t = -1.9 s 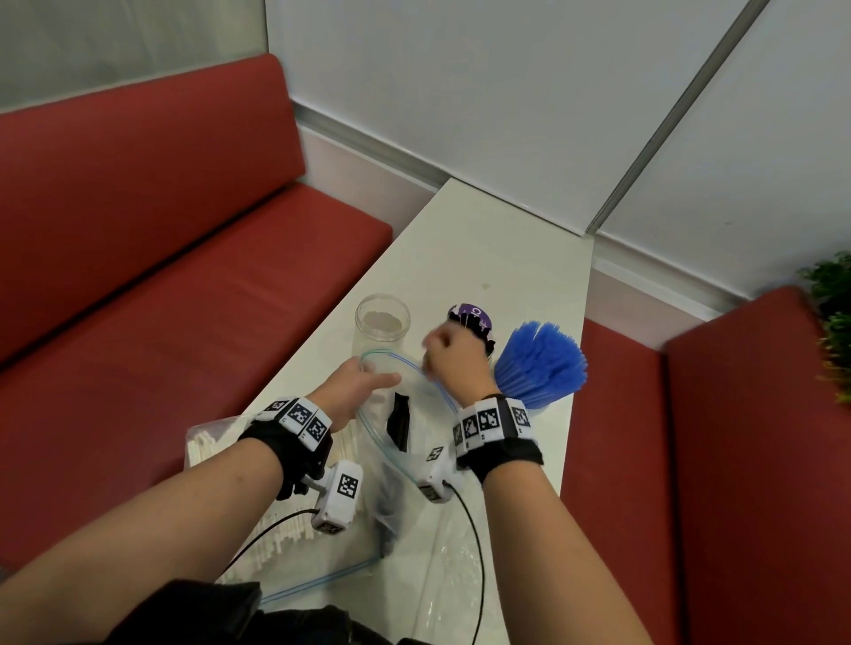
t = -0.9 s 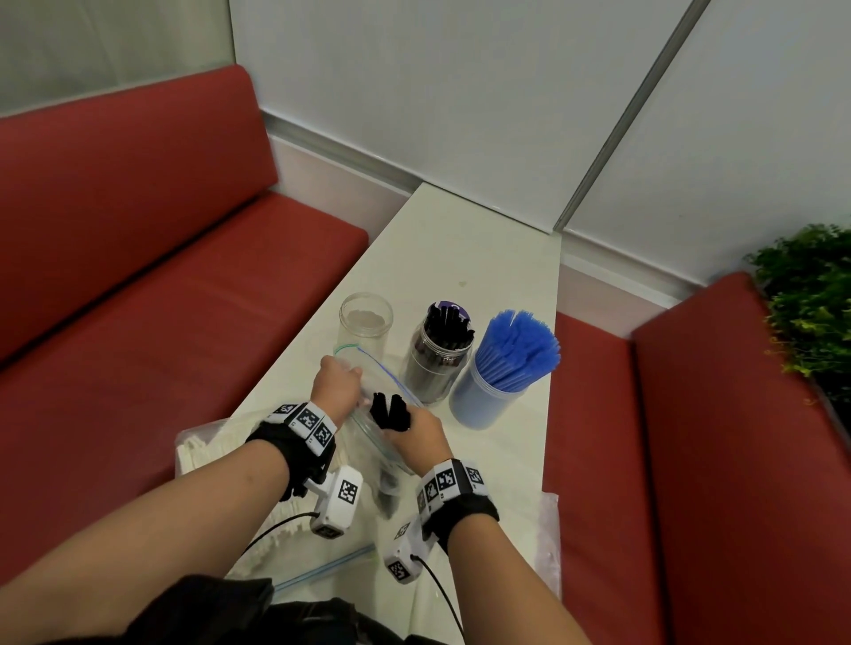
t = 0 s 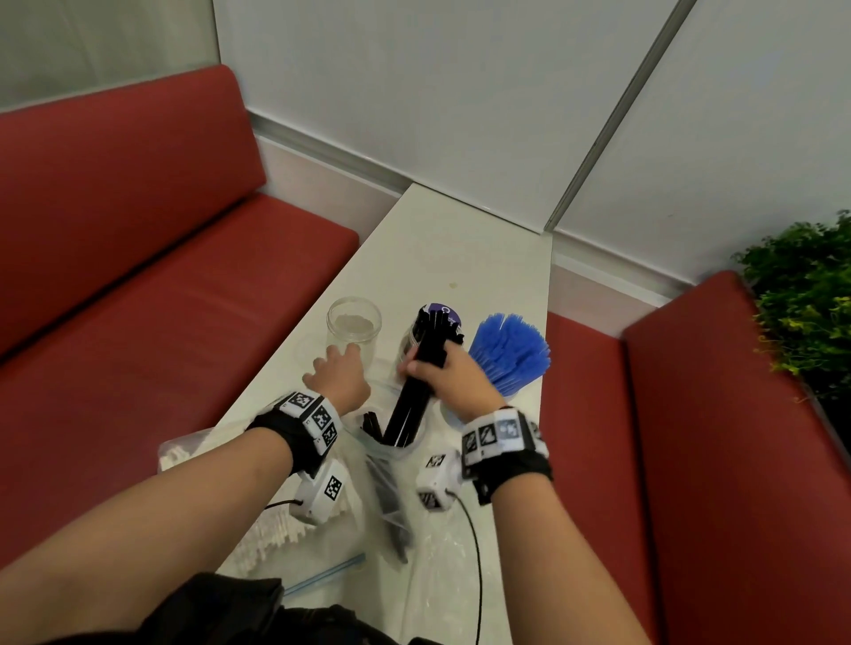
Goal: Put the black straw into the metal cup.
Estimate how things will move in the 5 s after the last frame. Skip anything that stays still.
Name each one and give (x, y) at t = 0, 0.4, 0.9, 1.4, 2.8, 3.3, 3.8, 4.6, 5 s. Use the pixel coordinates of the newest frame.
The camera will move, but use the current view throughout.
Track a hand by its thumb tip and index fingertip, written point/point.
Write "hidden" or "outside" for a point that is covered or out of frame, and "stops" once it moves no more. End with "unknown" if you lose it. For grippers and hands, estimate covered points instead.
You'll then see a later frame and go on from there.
clear zip bag for black straws: (388, 472) (403, 474) (403, 474) (403, 474) (403, 474) (393, 488) (391, 490) (387, 468) (379, 460)
bundle of black straws: (419, 383) (464, 306) (474, 286) (470, 279) (428, 325) hidden hidden hidden hidden
bundle of black straws: (386, 485) (404, 490) (404, 490) (404, 490) (404, 490) (404, 490) (387, 504) (405, 435) (407, 433)
left hand: (355, 379)/(358, 349) (445, 378)/(419, 292) (451, 365)/(436, 289) (443, 362)/(424, 294) (435, 348)/(423, 301) (382, 411)/(343, 396) (390, 427)/(391, 433) (376, 396)/(369, 394) (348, 387)/(331, 372)
right hand: (410, 367)/(410, 360) (466, 287)/(462, 282) (478, 265)/(475, 257) (467, 260)/(469, 253) (436, 329)/(427, 303) (412, 418)/(398, 418) (386, 443)/(416, 435) (383, 437)/(392, 448) (389, 430)/(389, 430)

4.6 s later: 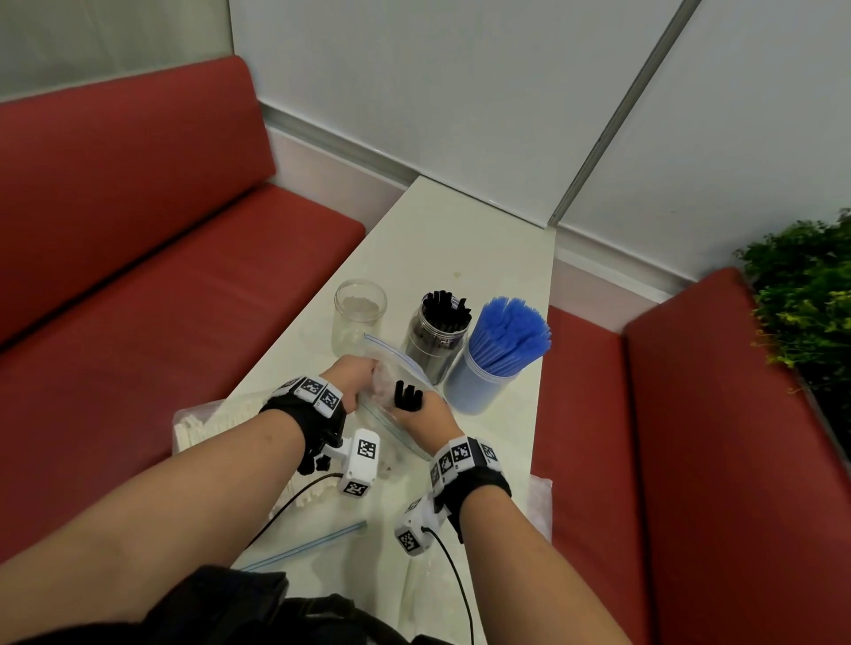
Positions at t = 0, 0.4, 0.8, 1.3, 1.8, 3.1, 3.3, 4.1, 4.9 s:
clear zip bag for black straws: (390, 439) (382, 432) (399, 444) (413, 448) stops
bundle of black straws: (408, 406) (410, 402) (434, 355) (484, 273) (491, 261) (475, 258) (486, 247) (483, 269) (445, 285)
left hand: (381, 370)/(374, 369) (355, 362)/(338, 348) (382, 383)/(376, 362) (459, 354)/(429, 274) (467, 336)/(436, 268) (460, 341)/(448, 284) (459, 343)/(438, 278) (458, 341)/(437, 293) (455, 344)/(442, 297)
right hand: (387, 408)/(396, 419) (393, 401)/(393, 400) (435, 335)/(433, 335) (481, 256)/(479, 256) (488, 247)/(487, 247) (468, 252)/(467, 252) (480, 239)/(479, 238) (489, 252)/(486, 252) (428, 288)/(438, 269)

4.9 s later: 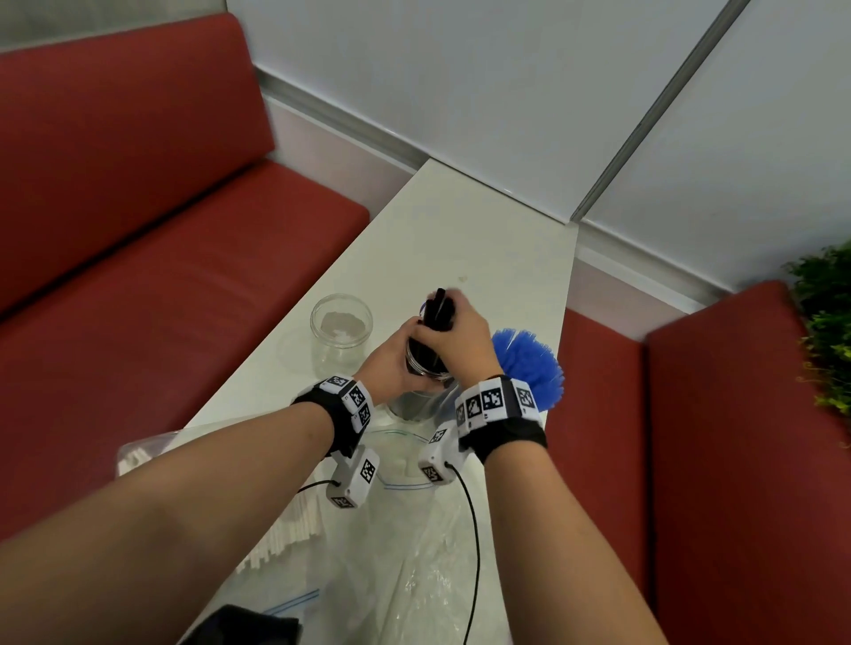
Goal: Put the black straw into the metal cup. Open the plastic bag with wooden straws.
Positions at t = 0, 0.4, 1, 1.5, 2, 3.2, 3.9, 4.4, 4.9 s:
clear zip bag for black straws: (383, 516) (383, 516) (377, 521) (395, 404) (436, 368) (436, 339) (486, 396) (449, 459) (509, 452)
left hand: (445, 388)/(434, 328) (412, 361)/(410, 328) (376, 507)/(392, 470) (392, 256)/(410, 266) (340, 191)/(358, 224) (341, 197)/(358, 243) (398, 177)/(402, 242) (587, 288)/(532, 304) (444, 359)/(455, 342)
right hand: (415, 322)/(429, 297) (401, 334)/(421, 307) (470, 406)/(459, 391) (445, 470)/(458, 441) (635, 360)/(609, 389) (608, 365)/(599, 372) (710, 401)/(645, 439) (465, 446)/(478, 418) (610, 448)/(572, 433)

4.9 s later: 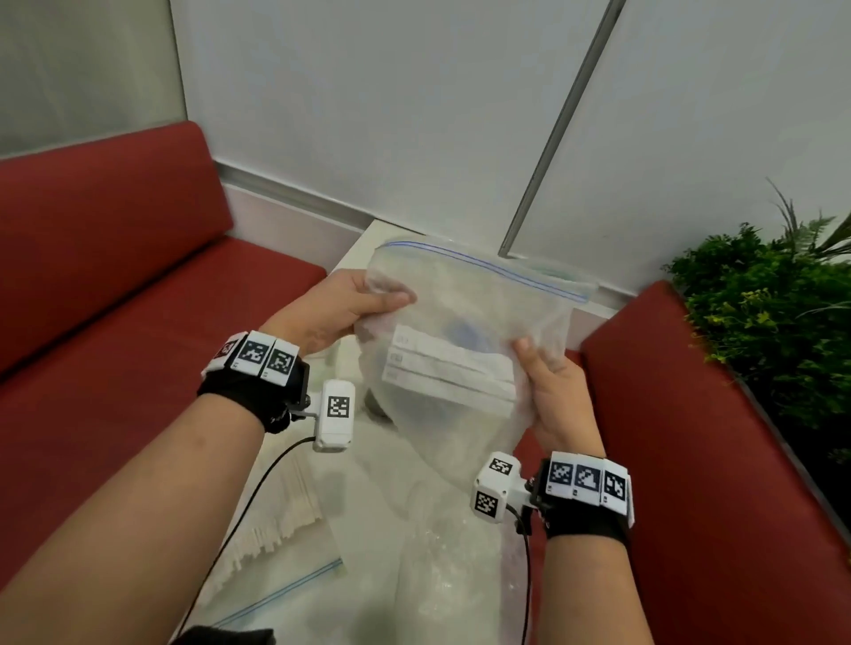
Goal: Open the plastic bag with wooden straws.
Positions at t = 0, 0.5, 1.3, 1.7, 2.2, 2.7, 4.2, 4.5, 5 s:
clear zip bag for black straws: (459, 352) (463, 419) (487, 502) (463, 553) (417, 527) (382, 557) stops
zip bag of wooden straws: (273, 521) (273, 521) (273, 521) (273, 521) (249, 494) (247, 509) (268, 453) (271, 450) (276, 435)
left hand: (408, 300)/(414, 296) (415, 365)/(432, 383) (453, 495)/(456, 489) (440, 511)/(434, 501) (320, 578)/(305, 558) (320, 455)/(304, 458) (342, 381)/(325, 384) (341, 369)/(328, 387) (325, 365)/(321, 373)
right hand: (519, 339)/(501, 349) (547, 399)/(553, 363) (486, 525)/(514, 503) (418, 561)/(457, 519) (372, 535)/(414, 490) (390, 455)/(405, 444) (339, 365)/(334, 371) (342, 372)/(327, 380) (345, 377)/(326, 373)

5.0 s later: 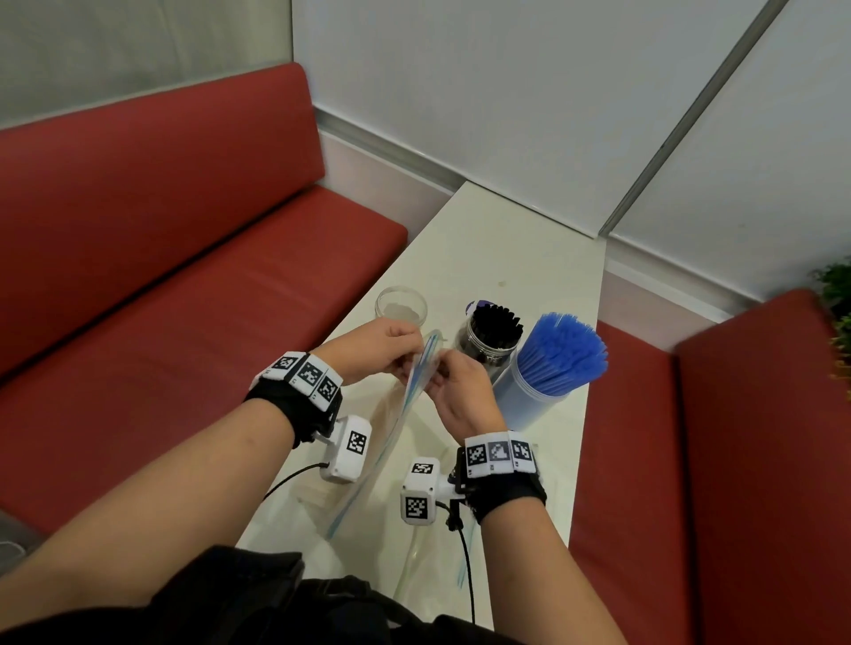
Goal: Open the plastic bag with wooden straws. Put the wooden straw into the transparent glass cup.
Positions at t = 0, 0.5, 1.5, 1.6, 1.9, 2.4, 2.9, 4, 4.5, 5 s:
zip bag of wooden straws: (379, 432) (390, 425) (375, 407) (373, 413) (370, 450) (355, 452) (342, 458) (332, 443) (328, 442) (335, 444)
bundle of wooden straws: hidden hidden hidden hidden hidden hidden hidden (328, 452) (318, 443) (373, 388)
left hand: (419, 348)/(415, 357) (408, 341)/(423, 347) (344, 358)/(354, 357) (341, 367)/(341, 364) (384, 376)/(386, 397) (325, 406)/(330, 422) (322, 398)/(319, 431) (299, 410)/(306, 414) (304, 409)/(303, 415) (311, 426)/(316, 425)
right hand: (437, 363)/(419, 357) (422, 337)/(430, 351) (407, 421)/(411, 432) (416, 454)/(419, 457) (372, 404)/(400, 372) (404, 422)/(390, 429) (401, 441)/(397, 443) (351, 448)/(334, 438) (337, 436)/(325, 425) (380, 361)/(372, 365)

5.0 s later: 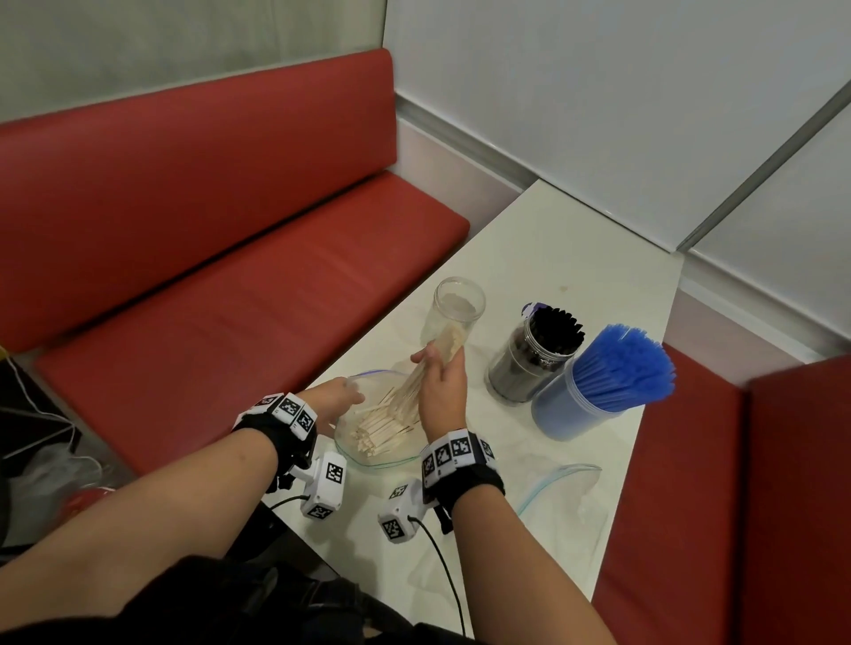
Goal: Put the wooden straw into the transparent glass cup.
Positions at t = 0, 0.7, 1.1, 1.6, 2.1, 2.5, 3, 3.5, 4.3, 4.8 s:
zip bag of wooden straws: (383, 420) (413, 417) stops
bundle of wooden straws: (425, 372) (492, 315) (489, 295) (486, 304) (482, 298) (498, 274) (468, 295) (451, 308) (451, 308) hidden
bundle of wooden straws: hidden hidden hidden hidden hidden hidden hidden (402, 418) (435, 348) (493, 290)
left hand: (361, 400)/(366, 400) (397, 317)/(428, 354) (460, 325)/(472, 330) (474, 336)/(474, 347) (446, 322)/(439, 327) (413, 313)/(422, 337) (400, 407)/(396, 403) (384, 418)/(385, 419) (441, 284)/(428, 314) (458, 340)/(471, 353)
right hand: (436, 347)/(428, 351) (518, 280)/(514, 280) (483, 268)/(496, 263) (474, 257)/(479, 267) (467, 275)/(475, 287) (492, 269)/(495, 269) (468, 284)/(474, 288) (474, 308)/(469, 296) (417, 336)/(415, 346) (466, 263)/(465, 285)

